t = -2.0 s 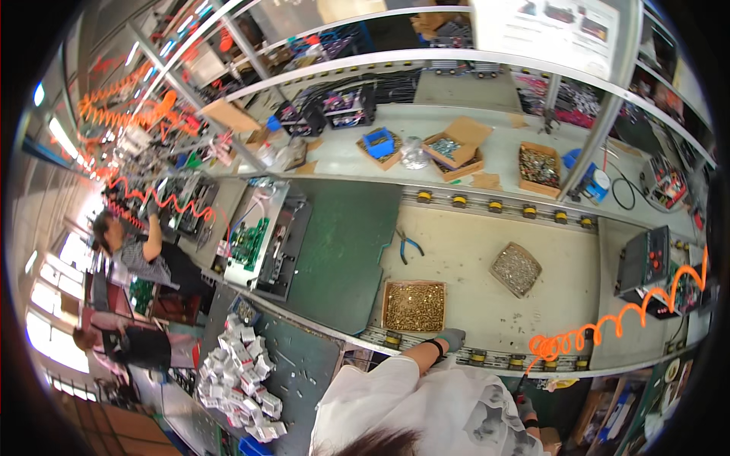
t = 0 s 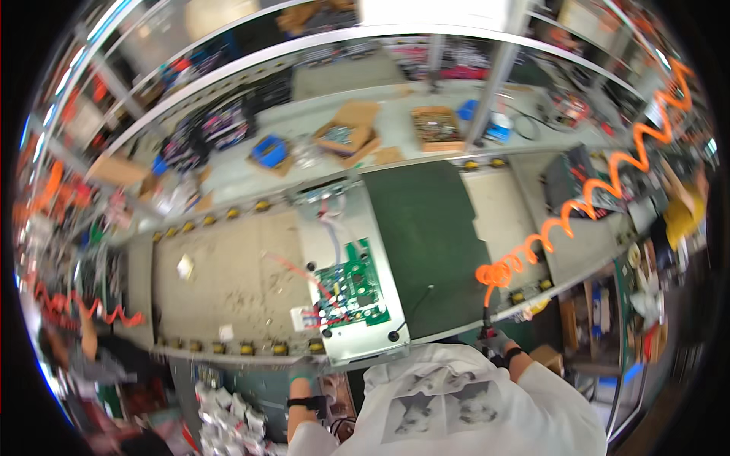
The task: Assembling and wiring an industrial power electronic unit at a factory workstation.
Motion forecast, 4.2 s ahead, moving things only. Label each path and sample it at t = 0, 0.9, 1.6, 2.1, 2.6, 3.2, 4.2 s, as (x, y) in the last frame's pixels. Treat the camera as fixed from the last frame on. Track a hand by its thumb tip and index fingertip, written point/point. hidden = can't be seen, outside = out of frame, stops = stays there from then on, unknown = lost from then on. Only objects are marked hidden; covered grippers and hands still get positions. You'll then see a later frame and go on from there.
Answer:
red and silver pneumatic screwdriver: (487, 333) (476, 339) (487, 340) (488, 342) (488, 346) (485, 353) (482, 353)
open metal power unit with green circuit board: (348, 277) (386, 268) (435, 258) stops
green conveyor pallet: (416, 251) (443, 228) (471, 225) stops
left hand: (315, 364)/(308, 360) (360, 273)/(349, 258) (545, 409)/(566, 393) (419, 191)/(420, 185) (406, 193)/(398, 192) (384, 194)/(389, 198) (386, 190)/(393, 193)

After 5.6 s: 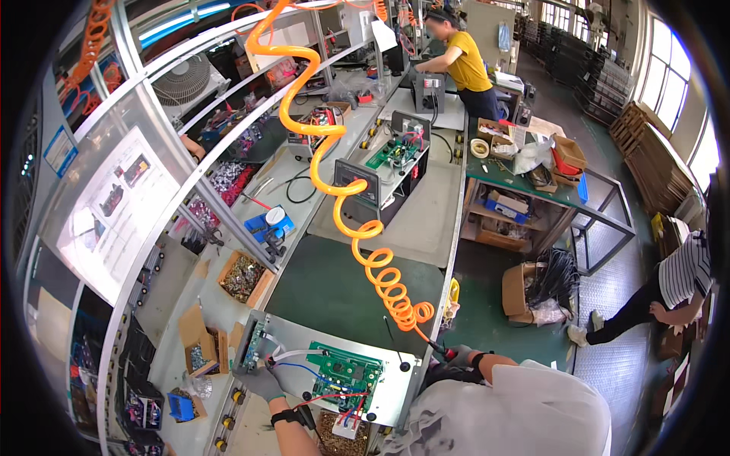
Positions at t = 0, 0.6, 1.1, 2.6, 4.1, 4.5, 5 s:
red and silver pneumatic screwdriver: (449, 355) (460, 350) (464, 363) (477, 388) (416, 385) stops
white circuit breaker with red switches: (346, 426) (346, 426) (344, 431) hidden (378, 396) (376, 395) (390, 388)
left hand: (258, 361)/(233, 363) (269, 389)/(251, 377) (369, 426)/(346, 413) (367, 397)/(375, 378) (369, 408)/(362, 385) (374, 407)/(360, 389) (371, 401)/(361, 386)
right hand: (445, 370)/(446, 358) (455, 364)/(456, 354) (459, 379)/(461, 369) (468, 399)/(470, 388) (406, 396)/(401, 384) stops

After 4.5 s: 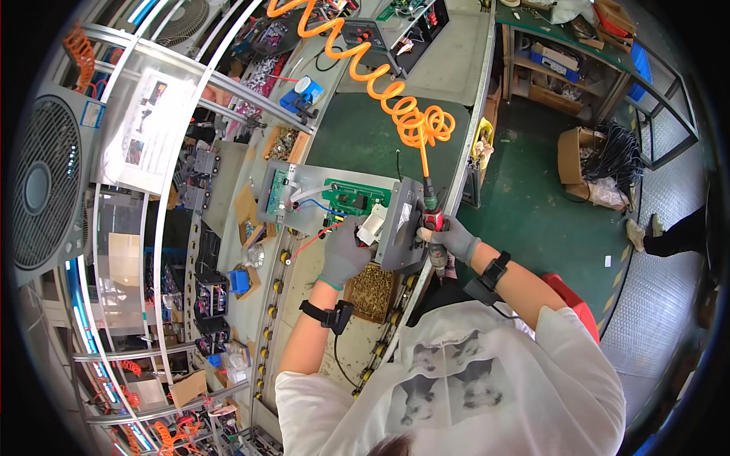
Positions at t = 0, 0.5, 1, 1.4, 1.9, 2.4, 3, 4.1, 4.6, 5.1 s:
red and silver pneumatic screwdriver: (435, 226) (431, 220) (431, 208) (434, 203) (480, 237) (440, 290) (489, 259) (522, 261) (507, 286) (491, 310)
white circuit breaker with red switches: (372, 225) (391, 221) (403, 224) stops
left hand: (379, 243)/(366, 223) (379, 237)/(369, 221) (392, 261)/(372, 224) (396, 259)/(374, 229) (441, 297)/(412, 259) (439, 301)/(438, 285) (345, 325)/(337, 321) (329, 317)/(328, 312) (397, 285)/(412, 284) (412, 285)/(430, 294)
right hand: (419, 234)/(420, 224) (415, 232)/(420, 225) (413, 217)/(424, 196) (414, 217)/(423, 199) (462, 249)/(461, 230) (442, 304)/(435, 276) (509, 274)/(504, 249) (529, 273)/(538, 259) (514, 295)/(517, 301) (501, 325)/(503, 308)

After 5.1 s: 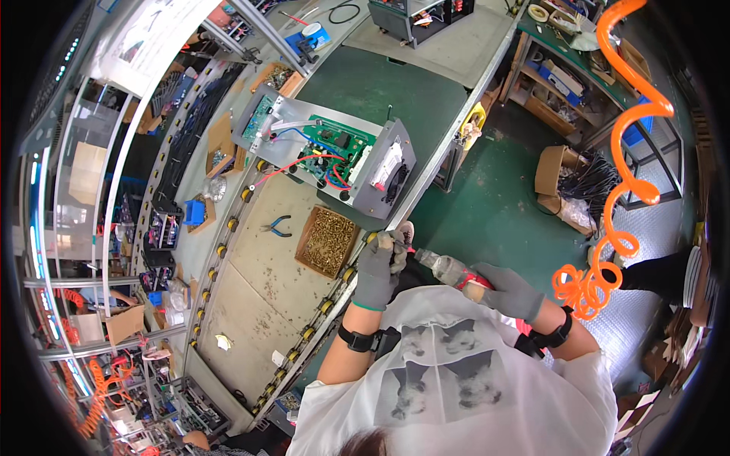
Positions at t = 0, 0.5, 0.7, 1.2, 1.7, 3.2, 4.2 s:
red and silver pneumatic screwdriver: (459, 275) (449, 275) (445, 273) (468, 273) (456, 245) (424, 216) (455, 221)
left hand: (384, 230)/(398, 246) (391, 239)/(394, 240) (385, 234)/(393, 238) (397, 229)/(398, 231) (337, 183)/(315, 148) (327, 189)/(326, 169) (335, 198)/(324, 181)
right hand: (468, 291)/(469, 278) (459, 290)/(461, 281) (454, 292)/(462, 280) (468, 294)/(467, 273) (465, 261)/(462, 250) (421, 233)/(428, 229) (473, 242)/(465, 230)

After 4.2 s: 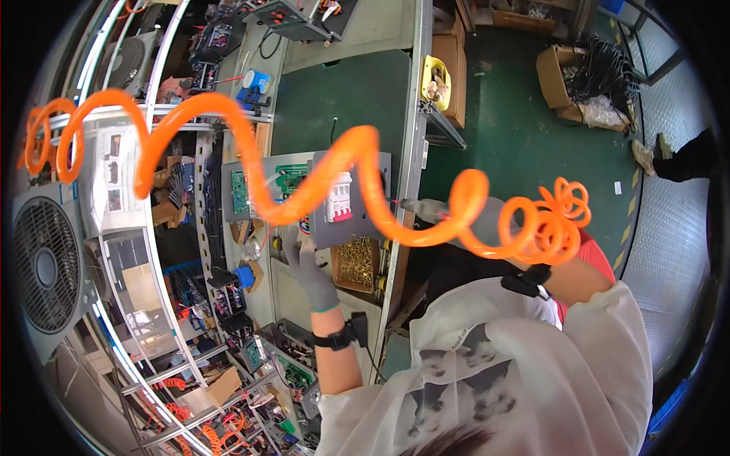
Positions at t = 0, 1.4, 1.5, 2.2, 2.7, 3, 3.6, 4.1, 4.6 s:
red and silver pneumatic screwdriver: (436, 211) (444, 271) (443, 270) (432, 264) (430, 268) (428, 269) (413, 241) (395, 219) (392, 220)
left hand: (314, 243)/(302, 230) (370, 256)/(384, 255) (372, 257)/(384, 255) (356, 256)/(368, 252) (360, 257)/(373, 257) (362, 260)/(371, 256) (335, 246)/(323, 237) (343, 212)/(329, 209) (345, 212)/(326, 215)
right hand: (464, 225)/(452, 214) (450, 301)/(464, 269) (449, 301)/(463, 269) (435, 293)/(452, 259) (436, 297)/(449, 261) (435, 301)/(444, 264) (416, 264)/(434, 238) (395, 245)/(418, 217) (394, 244)/(413, 212)

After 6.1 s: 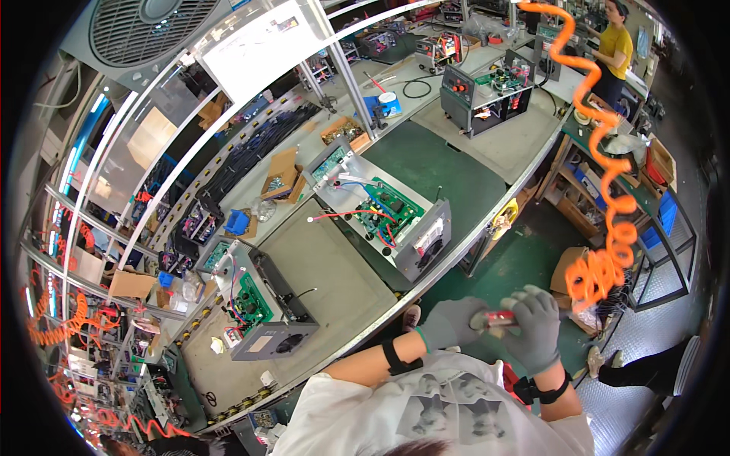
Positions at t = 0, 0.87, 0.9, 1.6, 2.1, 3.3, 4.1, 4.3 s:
red and silver pneumatic screwdriver: (497, 319) (495, 293) (493, 293) (507, 308) (504, 310) (504, 295) (490, 235) (493, 237)
left hand: (481, 331)/(481, 310) (471, 312)/(466, 291) (474, 309)/(469, 289) (503, 315)/(497, 302) (506, 321)/(497, 307) (509, 295)/(504, 278) (490, 232)/(488, 228) (496, 240)/(495, 233)
right hand: (501, 319)/(512, 306) (471, 301)/(478, 296) (470, 303)/(477, 298) (477, 318)/(487, 295) (484, 321)/(489, 301) (510, 323)/(525, 303) (554, 308)/(560, 305) (562, 290)/(566, 288)

